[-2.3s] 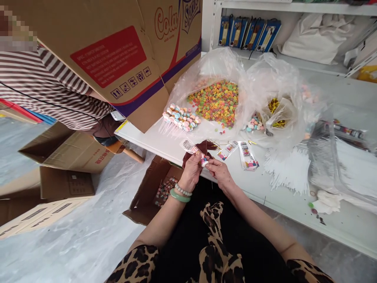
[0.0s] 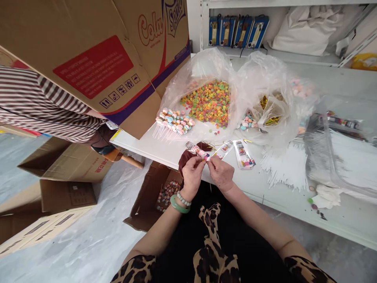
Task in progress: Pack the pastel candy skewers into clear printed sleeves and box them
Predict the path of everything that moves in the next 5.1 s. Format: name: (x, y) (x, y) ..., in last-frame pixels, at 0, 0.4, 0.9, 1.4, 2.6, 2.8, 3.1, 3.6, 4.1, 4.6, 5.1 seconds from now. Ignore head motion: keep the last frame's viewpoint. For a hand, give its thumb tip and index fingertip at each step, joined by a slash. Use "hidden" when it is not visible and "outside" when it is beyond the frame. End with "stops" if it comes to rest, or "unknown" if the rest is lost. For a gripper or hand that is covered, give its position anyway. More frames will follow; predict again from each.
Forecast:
left hand: (205, 161)/(203, 159) (206, 163)/(205, 160) (204, 164)/(201, 169) (197, 156)/(197, 162) (199, 156)/(199, 154) (203, 162)/(202, 163) (203, 164)/(205, 162) (203, 164)/(205, 166) (204, 163)/(205, 167) (205, 167)/(207, 170) (205, 157)/(207, 158)
right hand: (210, 160)/(210, 164) (209, 163)/(208, 162) (209, 162)/(209, 167) (208, 162)/(207, 164) (205, 167)/(208, 170) (207, 165)/(210, 169) (207, 163)/(209, 169) (208, 163)/(209, 170) (208, 162)/(209, 170) (208, 164)/(212, 172) (210, 159)/(208, 167)

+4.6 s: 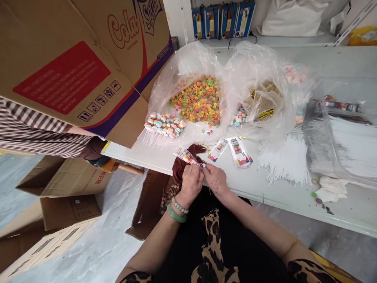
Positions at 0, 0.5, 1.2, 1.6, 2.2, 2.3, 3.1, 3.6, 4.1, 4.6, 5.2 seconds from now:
pastel candy skewer in printed sleeve: (191, 159) (194, 155) (194, 155) (198, 153) (198, 154) (196, 154) (196, 158) (194, 157) (196, 155) (190, 157) (190, 157)
left hand: (199, 171)/(201, 174) (196, 162)/(199, 161) (204, 163)/(204, 162) (204, 167)/(204, 166) (201, 166)/(202, 168) (202, 166)/(202, 166) (200, 169)/(202, 175) (196, 169)/(197, 171) (200, 168)/(201, 172) (198, 164)/(198, 168) (201, 164)/(200, 168)
right hand: (202, 167)/(207, 175) (202, 162)/(201, 171) (202, 163)/(207, 172) (204, 164)/(208, 168) (203, 167)/(207, 172) (203, 167)/(207, 173) (205, 167)/(207, 173) (204, 168)/(204, 171) (205, 168)/(205, 171) (202, 171)/(202, 169) (202, 172)/(199, 175)

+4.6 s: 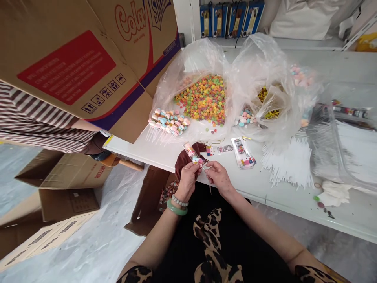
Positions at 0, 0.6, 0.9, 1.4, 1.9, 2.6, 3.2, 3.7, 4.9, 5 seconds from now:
left hand: (202, 163)/(201, 166) (205, 163)/(203, 166) (203, 167)/(201, 167) (198, 161)/(197, 162) (200, 162)/(200, 163) (201, 165)/(200, 168) (201, 166)/(198, 165) (203, 169)/(202, 176) (202, 165)/(204, 167) (203, 166)/(205, 166)
right hand: (205, 170)/(205, 168) (205, 171)/(202, 174) (205, 170)/(205, 173) (203, 174)/(202, 177) (203, 173)/(204, 176) (207, 169)/(208, 171) (203, 174)/(204, 175) stops

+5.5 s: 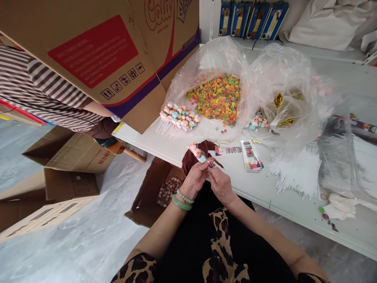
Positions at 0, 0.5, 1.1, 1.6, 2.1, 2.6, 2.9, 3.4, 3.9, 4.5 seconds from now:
pastel candy skewer in printed sleeve: (198, 154) (197, 155) (201, 155) (188, 160) (191, 158) (215, 162) (206, 157) (209, 156) (208, 153) (222, 153)
gold twist tie: hidden hidden hidden hidden hidden hidden hidden hidden (226, 157) (217, 164)
left hand: (209, 161)/(211, 160) (208, 160)/(211, 162) (211, 165)/(216, 165) (201, 166)/(203, 168) (199, 169)/(199, 176) (207, 177)/(207, 177) (202, 169)/(202, 176) (205, 166)/(201, 172) (205, 165)/(205, 168) (219, 165)/(215, 171)
right hand: (211, 173)/(209, 174) (210, 171)/(209, 175) (208, 170)/(209, 172) (200, 174)/(201, 176) (203, 173)/(204, 171) (209, 165)/(209, 165) (223, 166)/(223, 165) (237, 167)/(233, 167) (232, 161)/(227, 161) (221, 166)/(216, 169)

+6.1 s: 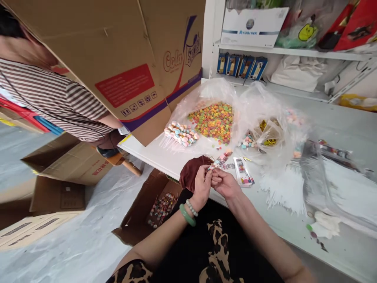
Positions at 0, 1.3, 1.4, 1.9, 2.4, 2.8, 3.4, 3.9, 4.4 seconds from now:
pastel candy skewer in printed sleeve: (222, 159) (159, 196) hidden hidden hidden hidden hidden hidden hidden
clear printed sleeve: (227, 167) (227, 167) (227, 167) (227, 167) (221, 165) (223, 168) (208, 169) (195, 165) (166, 154)
dark brown cloth: (193, 171) (193, 171) (193, 171) (196, 163) (197, 168) (196, 168) (192, 169) stops
left hand: (211, 171)/(211, 169) (161, 201)/(158, 202) (157, 202)/(155, 204) (204, 170)/(204, 172) (191, 171)/(190, 172) (190, 175)/(190, 178) (211, 169)/(210, 169) (202, 169)/(202, 169) (174, 158)/(173, 162)
right hand: (213, 169)/(215, 173) (206, 178)/(204, 181) (220, 168)/(217, 168) (220, 169)/(217, 172) (222, 170)/(218, 169) (221, 174)/(217, 176) (218, 174)/(214, 171) (202, 171)/(202, 173) (182, 149)/(183, 148)

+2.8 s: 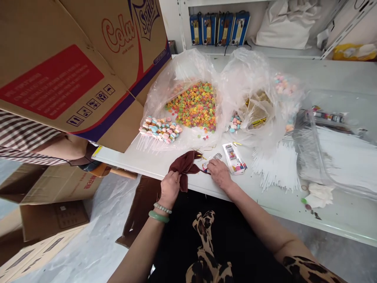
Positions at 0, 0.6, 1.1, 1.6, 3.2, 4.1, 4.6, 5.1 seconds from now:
clear printed sleeve: (211, 162) (190, 172) (173, 168) (137, 161) (149, 151) (197, 183) (190, 159) (187, 156)
pastel candy skewer: hidden hidden hidden hidden (177, 127) (226, 168) (219, 167) (222, 169)
left hand: (179, 175)/(180, 177) (197, 168)/(197, 167) (187, 169)/(188, 168) (154, 163)/(156, 165) (164, 155)/(164, 159) (206, 189)/(202, 189) (204, 163)/(204, 162) (200, 166)/(198, 162)
right hand: (211, 166)/(208, 169) (206, 171)/(202, 168) (189, 170)/(189, 172) (165, 148)/(165, 147) (181, 128)/(181, 130) (240, 172)/(237, 173) (232, 169)/(230, 172) (236, 172)/(234, 175)

